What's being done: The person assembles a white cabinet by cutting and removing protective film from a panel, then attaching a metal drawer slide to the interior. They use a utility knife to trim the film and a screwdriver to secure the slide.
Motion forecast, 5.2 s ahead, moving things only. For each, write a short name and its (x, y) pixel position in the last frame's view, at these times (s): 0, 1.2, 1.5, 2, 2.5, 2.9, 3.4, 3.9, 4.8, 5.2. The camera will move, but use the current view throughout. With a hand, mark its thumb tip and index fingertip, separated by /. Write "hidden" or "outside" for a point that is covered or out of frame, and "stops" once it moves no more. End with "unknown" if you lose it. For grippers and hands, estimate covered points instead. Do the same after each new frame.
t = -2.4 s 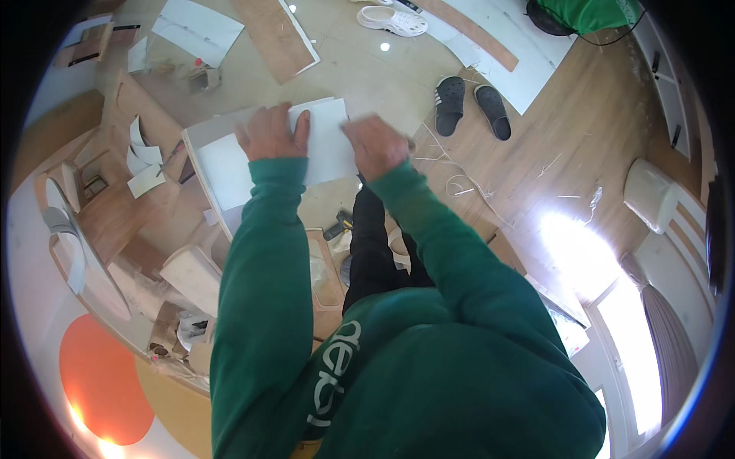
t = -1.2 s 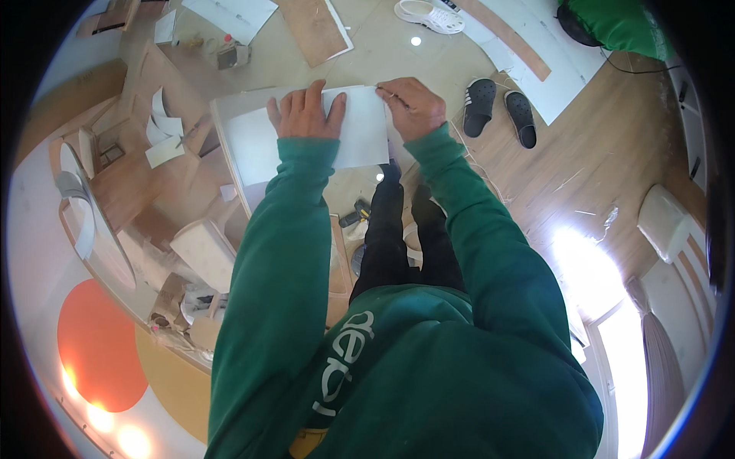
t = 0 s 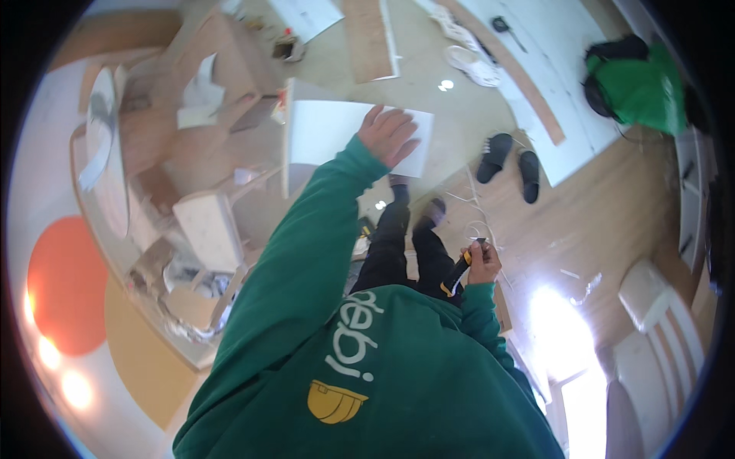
white drawer with wooden front: (345, 138) (355, 137) (327, 124) (341, 125) (339, 114) (338, 114) (330, 122) stops
yellow and black utility knife: (462, 266) (477, 191) (378, 101) (370, 97) (347, 124) (352, 128) (353, 123) (344, 89) (360, 120) (354, 114)
left hand: (413, 146)/(412, 129) (359, 147)/(348, 130) (315, 136)/(310, 122) (326, 137)/(326, 144) (330, 135)/(333, 147) (341, 141)/(339, 150) (346, 141)/(343, 149) stops
right hand: (477, 242)/(474, 244) (460, 186)/(469, 176) (375, 114)/(378, 94) (367, 112)/(372, 94) (350, 131)/(361, 126) (355, 135)/(366, 129) (365, 127)/(367, 122) (341, 102)/(356, 95) (365, 125)/(374, 118) (360, 122)/(370, 116)

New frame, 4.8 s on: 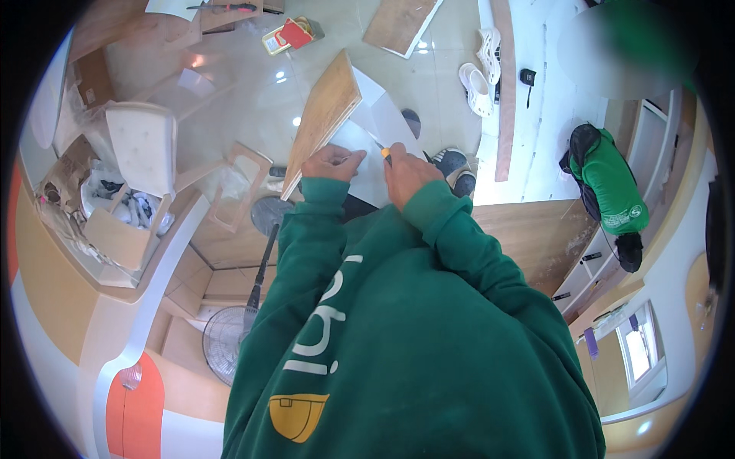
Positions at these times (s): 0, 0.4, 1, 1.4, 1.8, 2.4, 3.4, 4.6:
white drawer with wooden front: (354, 129) (351, 125) (353, 126) (355, 129) (353, 124) (353, 125) (389, 124) (376, 137)
yellow and black utility knife: (386, 153) (386, 148) (382, 152) (384, 156) (386, 155) (380, 151) (413, 149) (377, 171)
left hand: (360, 153)/(348, 158) (362, 152)/(351, 155) (362, 151)/(353, 154) (364, 157)/(352, 162) (362, 153)/(351, 157) (362, 151)/(351, 157) (386, 140)/(382, 115) (349, 134)/(356, 138)
right hand: (390, 163)/(399, 159) (389, 163)/(399, 160) (387, 168)/(396, 163) (385, 164)/(397, 160) (389, 169)/(398, 164) (395, 168)/(397, 159) (410, 160)/(417, 157) (384, 181)/(392, 175)

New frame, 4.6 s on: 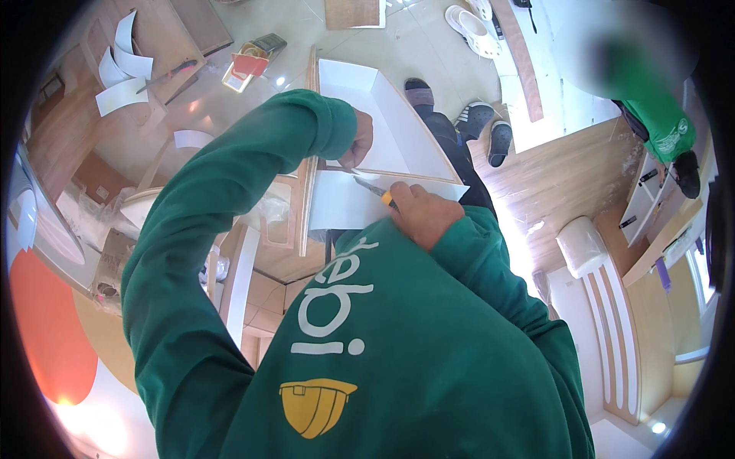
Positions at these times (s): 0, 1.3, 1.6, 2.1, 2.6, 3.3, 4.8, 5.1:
yellow and black utility knife: (386, 197) (381, 190) (377, 181) (392, 194) (395, 188) (402, 190) (414, 189) (400, 175)
left hand: (341, 166)/(351, 164) (356, 155)/(360, 159) (359, 152)/(363, 154) (358, 149)/(361, 153) (356, 143)/(361, 149) (362, 142)/(368, 145) (373, 131)/(375, 130) (372, 128)/(375, 123)
right hand: (397, 207)/(404, 196) (400, 207)/(404, 195) (396, 200)/(399, 186) (409, 209)/(413, 199) (414, 205)/(416, 195) (425, 209)/(426, 198) (434, 204)/(434, 192) (419, 194)/(420, 182)

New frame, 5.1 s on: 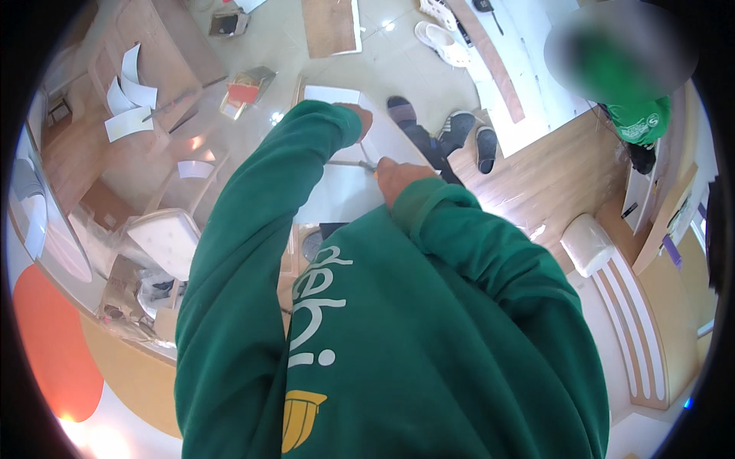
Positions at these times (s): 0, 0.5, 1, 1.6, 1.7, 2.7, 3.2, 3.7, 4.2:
yellow and black utility knife: (376, 172) (409, 187) (420, 154) (433, 172) (429, 178) (402, 185) (396, 181) (389, 175) (391, 188)
left hand: (352, 138)/(355, 134) (353, 140)/(358, 139) (342, 145)/(346, 127) (361, 167)/(367, 139) (360, 161)/(369, 137) (369, 167)/(370, 163) (370, 163)/(370, 159) (369, 160)/(370, 157) (374, 161)/(377, 154)
right hand: (395, 187)/(395, 177) (414, 192)/(422, 185) (408, 170)/(421, 159) (424, 186)/(428, 182) (424, 189)/(429, 184) (416, 195)/(419, 186) (414, 195)/(414, 184) (406, 189)/(410, 178) (408, 202)/(412, 191)

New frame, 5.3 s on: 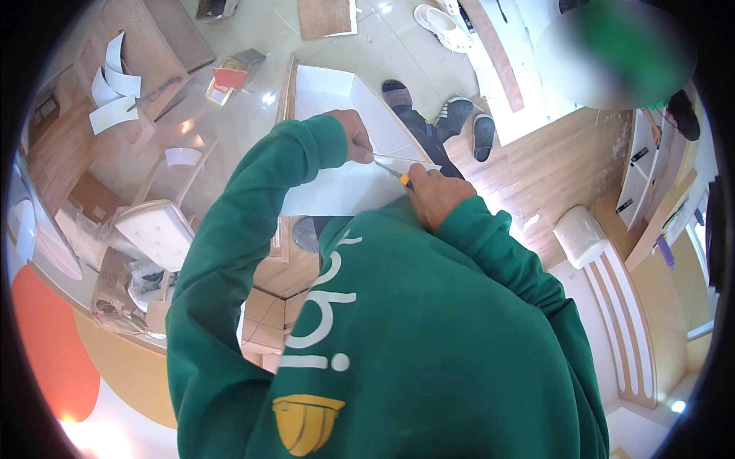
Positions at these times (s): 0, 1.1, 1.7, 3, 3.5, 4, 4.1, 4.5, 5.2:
yellow and black utility knife: (404, 179) (399, 173) (407, 169) (412, 174) (415, 173) (410, 169) (421, 177) (415, 172) (417, 171)
thin white laminate strip: (396, 158) (396, 159) (398, 153) (401, 148) (403, 144) (405, 145) stops
left hand: (366, 159)/(363, 153) (375, 150)/(372, 147) (373, 147)/(371, 142) (381, 143)/(379, 138) (382, 143)/(381, 138) (387, 138)/(382, 135) (384, 136)/(380, 133) (387, 139)/(384, 129) (393, 140)/(389, 132)
right hand: (418, 189)/(422, 184) (414, 186)/(416, 178) (424, 187)/(426, 182) (428, 187)/(430, 178) stops

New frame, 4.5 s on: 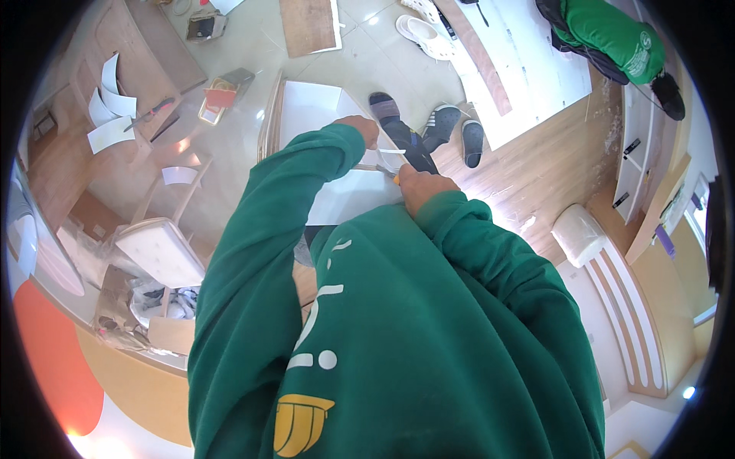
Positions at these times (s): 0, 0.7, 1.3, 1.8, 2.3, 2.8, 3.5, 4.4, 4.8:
yellow and black utility knife: (396, 179) (398, 178) (413, 193) (411, 188) (417, 191) (411, 189) (414, 190) (420, 193) (424, 191)
thin white laminate strip: (389, 151) (393, 151) (397, 156) (400, 153) (402, 152) (402, 154) (404, 151) stops
left hand: (369, 149)/(367, 140) (376, 150)/(372, 142) (380, 147)/(376, 146) (381, 147)/(379, 141) (385, 145)/(381, 143) (383, 145)/(382, 141) (382, 142)/(384, 141) (386, 136)/(388, 135) (380, 139)/(385, 139)
right hand: (412, 189)/(413, 180) (415, 192)/(416, 184) (424, 202)/(429, 196) (426, 198)/(428, 193) (432, 200)/(433, 194) (428, 201)/(431, 194) (429, 203)/(431, 196) (434, 204)/(436, 199) (438, 204)/(440, 197)

